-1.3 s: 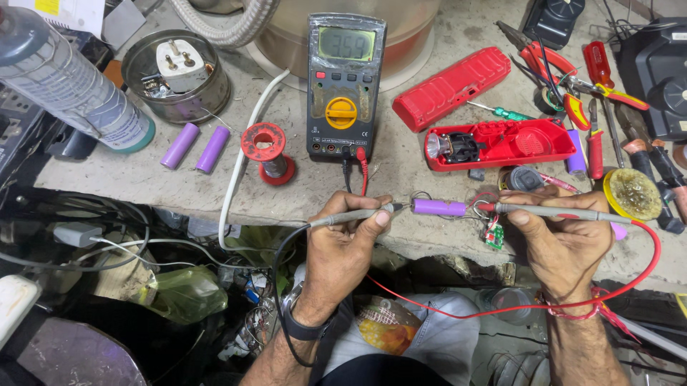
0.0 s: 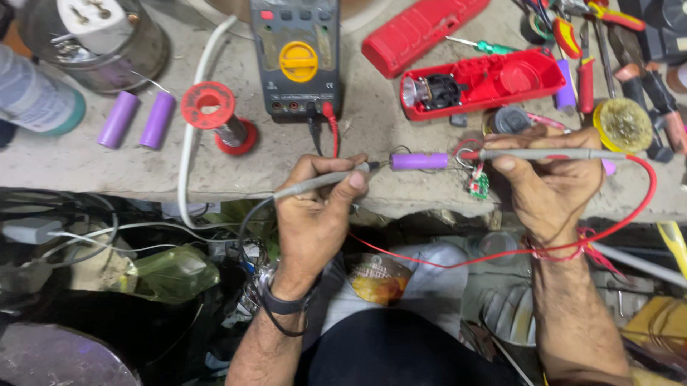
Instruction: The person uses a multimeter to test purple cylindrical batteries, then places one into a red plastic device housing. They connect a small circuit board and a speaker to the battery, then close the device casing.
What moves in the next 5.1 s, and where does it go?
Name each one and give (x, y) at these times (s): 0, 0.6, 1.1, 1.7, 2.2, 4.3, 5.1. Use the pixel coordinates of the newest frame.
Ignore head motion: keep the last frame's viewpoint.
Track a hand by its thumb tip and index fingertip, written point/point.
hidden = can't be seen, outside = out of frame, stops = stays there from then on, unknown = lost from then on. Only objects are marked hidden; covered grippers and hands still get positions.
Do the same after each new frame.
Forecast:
grey multimeter probe with black lead: (325, 180) (311, 198) (382, 239) (413, 200) hidden hidden hidden
grey multimeter probe with red lead: (542, 154) (584, 167) (559, 144) (670, 190) hidden hidden hidden
purple cylindrical battery: (419, 162) (419, 162) (419, 162) (419, 162) (419, 162) (419, 162) (479, 100)
red plastic housing with torch reflector: (482, 85) (482, 85) (482, 85) (482, 85) (482, 85) (482, 85) (471, 102)
left hand: (359, 175)/(350, 169) (336, 194)/(334, 179) (406, 216)/(407, 198) (437, 177)/(429, 161) (364, 337)/(388, 290) (369, 165)/(375, 139) (428, 134)/(416, 59)
right hand: (501, 150)/(529, 151) (536, 151)/(573, 148) (512, 144)/(538, 135) (650, 181)/(651, 167) (412, 310)/(404, 289) (424, 104)/(430, 79) (491, 113)/(487, 90)

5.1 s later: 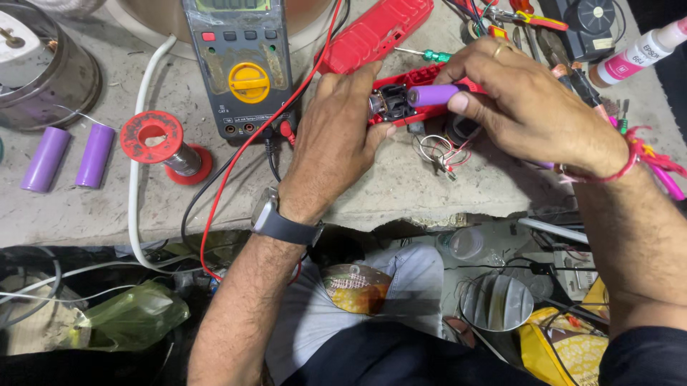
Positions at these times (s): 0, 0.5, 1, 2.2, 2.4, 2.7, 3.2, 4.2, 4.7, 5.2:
purple cylindrical battery: (437, 95) (416, 89) (414, 89) (414, 93) (416, 96) (416, 101) (420, 99) (412, 90) stops
red plastic housing with torch reflector: (429, 99) (426, 99) (423, 98) (416, 102) (415, 107) (411, 112) (408, 115) (430, 95) (440, 91) (441, 88)
left hand: (392, 132)/(373, 60) (390, 130)/(375, 60) (389, 132)/(377, 64) (393, 134)/(369, 53) (396, 135)/(376, 53) (398, 139)/(374, 55) (403, 137)/(375, 53) (379, 136)/(383, 60) (394, 135)/(401, 76) (393, 132)/(398, 77)
right hand: (449, 107)/(443, 85) (430, 88)/(419, 69) (430, 83)/(425, 76) (435, 100)/(425, 82) (441, 103)/(427, 85) (441, 104)/(427, 88) (438, 107)/(429, 88) (453, 76)/(450, 48) (503, 55)/(505, 33) (513, 117)/(525, 87)

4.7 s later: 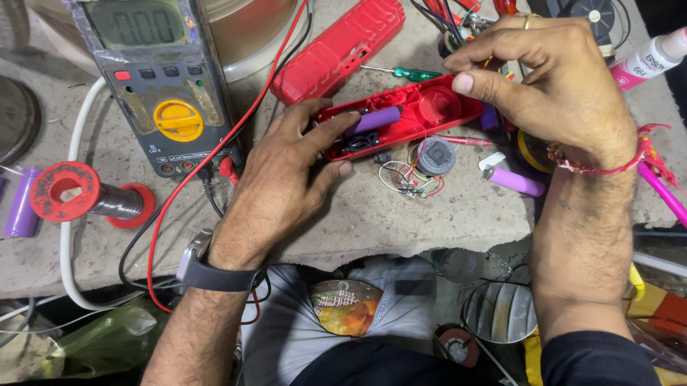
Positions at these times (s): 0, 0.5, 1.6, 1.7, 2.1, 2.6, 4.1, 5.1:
purple cylindrical battery: (374, 120) (371, 121) (363, 152) (376, 133) stops
small green circuit board: (412, 188) (412, 188) (443, 127) (436, 128) (414, 95) (408, 77) (404, 85) (404, 100)
red plastic housing with torch reflector: (403, 116) (402, 114) (395, 133) (406, 124) (406, 124) (406, 124) (396, 103) (394, 134)
left hand: (349, 173)/(351, 111) (350, 169)/(348, 111) (371, 173)/(362, 116) (384, 154)/(394, 85) (409, 107)/(399, 24) (393, 76)/(354, 12) (340, 128)/(354, 70) (388, 80)/(359, 99)
right hand: (460, 83)/(460, 60) (473, 151)/(482, 120) (450, 111)/(441, 91) (445, 114)/(439, 75) (429, 104)/(435, 49) (437, 75)/(435, 64) (429, 90)/(434, 85) (428, 96)/(427, 88)

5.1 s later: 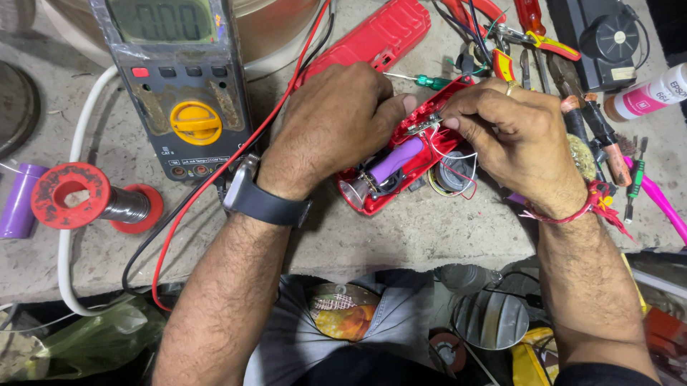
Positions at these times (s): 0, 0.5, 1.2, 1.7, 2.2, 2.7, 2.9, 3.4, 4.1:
left hand: (412, 102)/(378, 116) (407, 121)/(380, 122) (405, 118)/(378, 119) (406, 121)/(378, 117) (406, 119)/(378, 117) (404, 123)/(376, 117) (405, 121)/(377, 112) (411, 117)/(388, 124) (405, 115)/(383, 122)
right hand: (449, 121)/(450, 113) (450, 115)/(449, 113) (441, 113)/(446, 116) (441, 113)/(441, 110) (438, 114)/(436, 109) (437, 113)/(436, 107) (435, 112)/(434, 105) (442, 109)/(436, 99) (424, 134)/(437, 105)

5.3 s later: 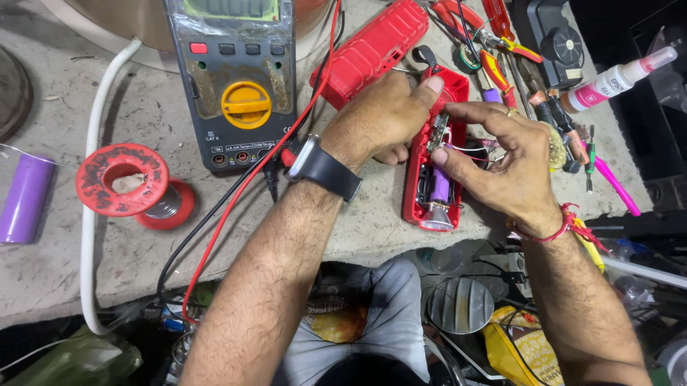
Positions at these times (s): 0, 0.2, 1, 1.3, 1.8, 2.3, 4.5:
small green circuit board: (438, 133) (440, 142) (467, 151) (489, 151) (495, 156) (484, 148) (473, 121)
red plastic housing with torch reflector: (436, 150) (440, 155) (452, 154) (458, 154) (458, 153) (454, 152) (433, 164)
left hand: (443, 79)/(416, 123) (448, 73)/(421, 120) (456, 90)/(451, 80) (460, 90)/(461, 75) (461, 92)/(459, 76) (457, 92)/(455, 78) (466, 138)/(454, 111)
right hand: (437, 155)/(450, 109) (440, 166)/(455, 115) (465, 175)/(494, 127) (495, 174)/(512, 122) (503, 183)/(518, 130) (497, 178)/(506, 124) (480, 138)/(472, 106)

